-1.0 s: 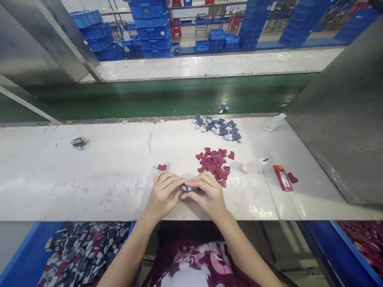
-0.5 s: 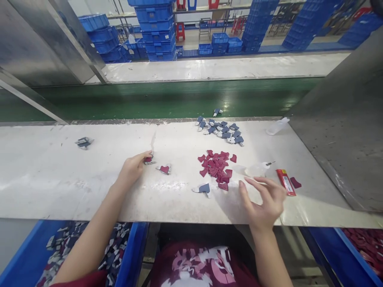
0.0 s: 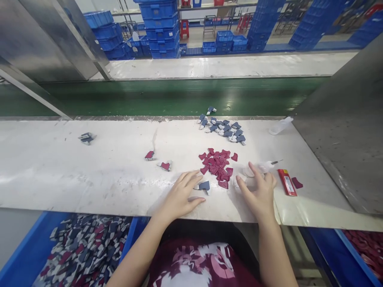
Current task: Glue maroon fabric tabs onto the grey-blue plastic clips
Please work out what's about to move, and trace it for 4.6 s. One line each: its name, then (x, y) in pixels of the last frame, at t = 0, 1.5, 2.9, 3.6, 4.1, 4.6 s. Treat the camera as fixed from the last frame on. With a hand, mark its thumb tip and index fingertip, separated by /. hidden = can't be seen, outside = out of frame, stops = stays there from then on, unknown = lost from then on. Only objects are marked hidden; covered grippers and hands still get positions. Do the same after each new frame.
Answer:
translucent glue bottle: (261, 168) (251, 188) (248, 199) (226, 198) (225, 198) (230, 200)
grey-blue plastic clip: (211, 110) (188, 106) (205, 193) stops
left hand: (204, 200)/(206, 179) (188, 113)/(185, 106) (200, 196)/(198, 184) (200, 195)/(198, 182) stops
right hand: (237, 177)/(248, 163) (237, 189)/(242, 178) (242, 199)/(240, 187) (218, 196)/(218, 190) (217, 195)/(217, 189) (224, 196)/(221, 193)

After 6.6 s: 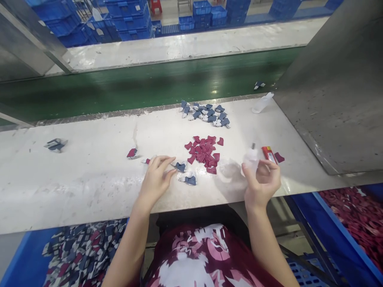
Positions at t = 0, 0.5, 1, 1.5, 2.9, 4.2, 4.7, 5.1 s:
grey-blue plastic clip: (180, 167) (177, 169) (165, 169) stops
grey-blue plastic clip: (189, 180) (189, 180) (189, 180) (189, 180) (195, 179) (200, 177) stops
maroon fabric tab: (211, 170) (211, 170) (211, 166) (212, 170) (196, 184) (201, 182) (203, 182) (202, 179)
left hand: (175, 168)/(176, 160) (167, 168)/(173, 167) (160, 173)/(161, 169) (172, 179)/(168, 170) (192, 186)/(192, 181) (199, 184)/(196, 177) (201, 185)/(198, 179) (200, 182)/(197, 177)
right hand: (243, 165)/(258, 161) (229, 168)/(248, 164) (208, 165)/(217, 162) (211, 169)/(218, 170) (200, 180)/(203, 179) (208, 181)/(207, 177) (207, 179)/(201, 174) (206, 176)/(199, 172)

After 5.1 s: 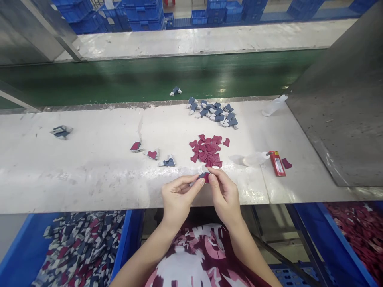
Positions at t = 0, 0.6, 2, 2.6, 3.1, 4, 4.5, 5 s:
translucent glue bottle: (255, 159) (255, 159) (255, 159) (255, 159) (255, 159) (264, 169) (225, 179) (223, 179)
grey-blue plastic clip: (203, 176) (202, 178) (198, 170) (190, 162) (156, 143) stops
grey-blue plastic clip: (175, 91) (175, 91) (132, 90) (141, 131) (154, 177) (197, 175) stops
maroon fabric tab: (206, 179) (202, 175) hidden hidden (154, 142) stops
left hand: (204, 181)/(201, 176) (199, 182)/(200, 173) (139, 85)/(135, 82) (146, 142)/(148, 134) (149, 177)/(156, 170) (195, 178)/(197, 173) stops
right hand: (211, 176)/(203, 171) (206, 191)/(208, 164) (202, 171)/(195, 166) (191, 164)/(189, 159) (164, 153)/(157, 147) (233, 165)/(271, 155) (212, 174)/(218, 170) (210, 173)/(215, 169)

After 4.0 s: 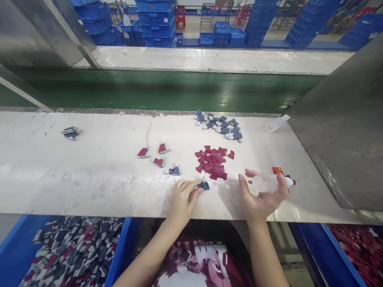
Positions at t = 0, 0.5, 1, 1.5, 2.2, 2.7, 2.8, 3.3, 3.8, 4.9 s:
translucent glue bottle: (271, 184) (231, 191) (229, 191) (233, 191) (231, 193) (225, 191) (224, 190) (224, 191) (266, 172) (264, 168)
grey-blue plastic clip: hidden (240, 103) (240, 103) (240, 103) (240, 103) (240, 103) (240, 103) (240, 103) (240, 103) (208, 101)
left hand: (200, 189)/(202, 183) (199, 186)/(201, 182) (199, 186)/(201, 182) (200, 187)/(201, 183) (198, 186)/(202, 182) (199, 186)/(202, 182) (200, 187)/(201, 183) (199, 186)/(201, 182) (199, 185)/(202, 174) (205, 106)/(206, 100)
right hand: (239, 178)/(278, 171) (219, 185)/(224, 182) (217, 185)/(222, 181) (222, 184)/(225, 182) (220, 186)/(221, 186) (214, 184)/(216, 182) (213, 184)/(216, 182) (213, 184)/(215, 182) (259, 171)/(280, 172) (232, 160)/(226, 154)

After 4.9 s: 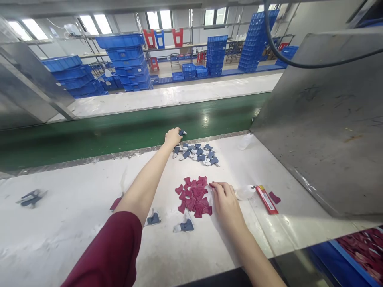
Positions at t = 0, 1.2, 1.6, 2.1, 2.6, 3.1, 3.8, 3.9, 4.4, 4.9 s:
grey-blue plastic clip: (186, 226) (192, 222) (194, 227) (195, 229) (199, 231) (202, 234) (200, 228) (199, 229) (194, 238) (196, 239)
grey-blue plastic clip: (182, 132) (184, 172) stops
maroon fabric tab: (212, 185) (194, 230) (193, 236) (196, 239) hidden hidden (202, 232) (201, 232) (193, 238) (195, 239)
left hand: (181, 136)/(180, 131) (188, 231)/(187, 229) (190, 240)/(189, 227) (194, 241)/(189, 228) (200, 244)/(193, 231) (200, 251)/(199, 244) (202, 243)/(200, 229) (200, 244)/(200, 228) (188, 239)/(194, 246) (193, 240)/(199, 236)
right hand: (214, 190)/(208, 184) (198, 228)/(199, 224) (199, 235)/(200, 231) (202, 245)/(200, 245) (208, 238)/(209, 245) (211, 237)/(203, 232) (204, 228)/(201, 230) (205, 227)/(201, 233) (191, 247)/(192, 240) (196, 245)/(196, 245)

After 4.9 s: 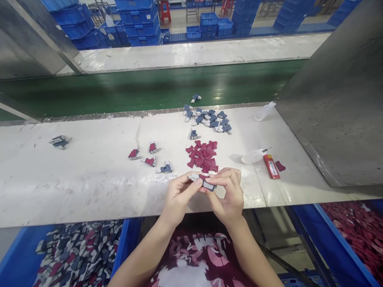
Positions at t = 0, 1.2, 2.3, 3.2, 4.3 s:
translucent glue bottle: (253, 157) (253, 157) (253, 157) (253, 157) (248, 177)
grey-blue plastic clip: (203, 182) (149, 163) (164, 180) (184, 183) (185, 176)
grey-blue plastic clip: (196, 98) (196, 98) (188, 173) (196, 174) (196, 174)
maroon fabric tab: (204, 179) (150, 161) (166, 178) (187, 182) (185, 176)
left hand: (203, 179)/(208, 178) (150, 161)/(150, 155) (166, 183)/(165, 177) (184, 185)/(182, 186) (184, 178)/(188, 166)
right hand: (204, 184)/(206, 182) (173, 130)/(172, 115) (186, 177)/(184, 174) (236, 170)/(233, 163) (230, 178)/(247, 169)

